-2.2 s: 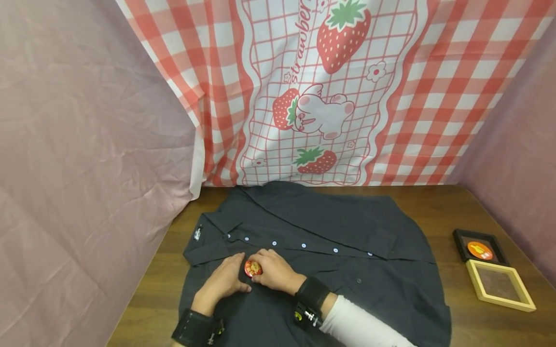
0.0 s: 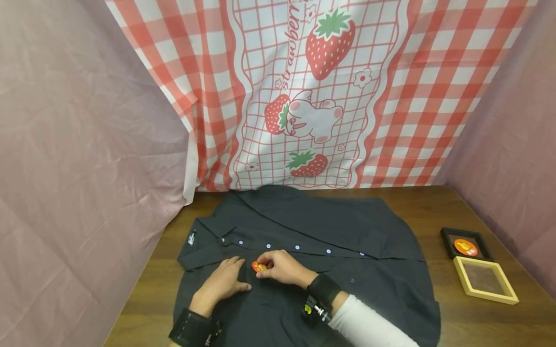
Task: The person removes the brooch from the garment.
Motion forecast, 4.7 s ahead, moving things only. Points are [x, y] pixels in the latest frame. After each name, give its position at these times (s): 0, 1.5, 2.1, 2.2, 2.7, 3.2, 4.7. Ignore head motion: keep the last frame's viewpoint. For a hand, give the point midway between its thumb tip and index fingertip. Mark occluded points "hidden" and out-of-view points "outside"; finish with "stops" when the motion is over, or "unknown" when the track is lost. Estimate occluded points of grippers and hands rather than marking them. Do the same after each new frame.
left hand: [252, 274] [260, 259] stops

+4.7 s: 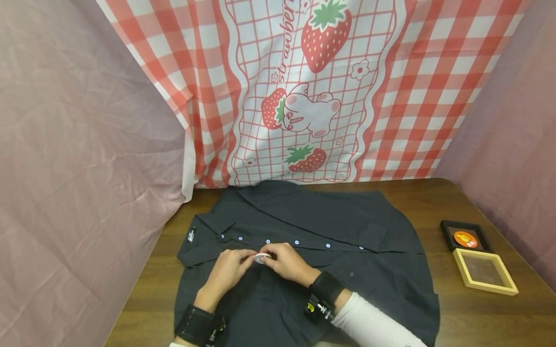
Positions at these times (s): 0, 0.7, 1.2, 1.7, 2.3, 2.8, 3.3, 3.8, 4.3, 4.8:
round red-orange brooch: [262, 257] [262, 258] [259, 257] [260, 258] [261, 260] [262, 261] [265, 259] [269, 260] [273, 258] [276, 256]

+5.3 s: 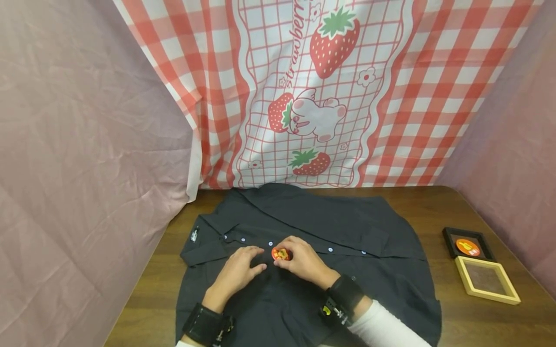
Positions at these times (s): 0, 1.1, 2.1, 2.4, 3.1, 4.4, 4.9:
round red-orange brooch: [281, 254] [287, 250] [294, 248] [297, 248] [302, 248] [318, 244] [326, 242]
left hand: [270, 258] [270, 263] [270, 268] [270, 270] [268, 269] stops
right hand: [280, 256] [286, 251] [293, 249] [296, 250] [301, 249] [317, 244] [324, 242]

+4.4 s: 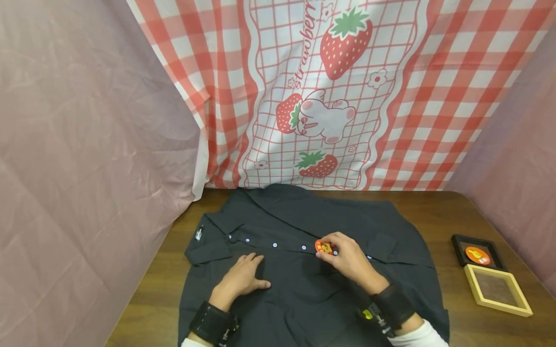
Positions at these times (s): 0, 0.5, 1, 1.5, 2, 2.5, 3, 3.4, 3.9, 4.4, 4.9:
round red-orange brooch: [324, 248] [332, 246] [337, 245] [343, 244] [346, 249] [355, 248] [364, 248] [369, 249] [379, 247] [389, 248] [403, 248]
right hand: [323, 248] [330, 246] [335, 245] [341, 246] [344, 249] [352, 248] [362, 248] [368, 248] [377, 247] [387, 247] [400, 247]

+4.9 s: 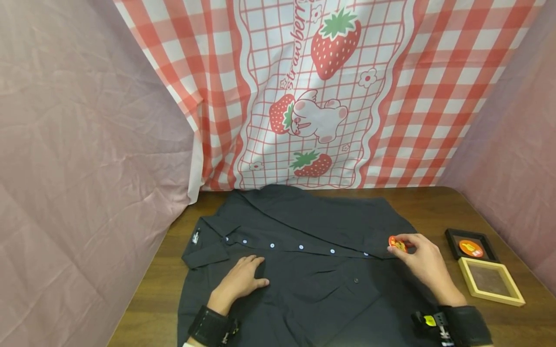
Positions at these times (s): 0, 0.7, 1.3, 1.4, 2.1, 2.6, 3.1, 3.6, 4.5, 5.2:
round red-orange brooch: [398, 244] [413, 246] [427, 248] [430, 248] [447, 251] [456, 252] [470, 257] [482, 266] [487, 270] [486, 276]
right hand: [394, 243] [409, 244] [423, 247] [426, 247] [441, 249] [452, 249] [468, 252] [480, 260] [486, 265] [484, 273]

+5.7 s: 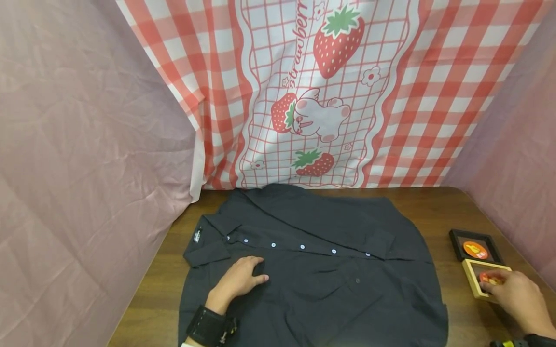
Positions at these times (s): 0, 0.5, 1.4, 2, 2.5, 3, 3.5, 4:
right hand: [489, 279] [489, 278] [481, 266] [468, 253] [463, 245] [451, 245] [440, 241] [431, 238]

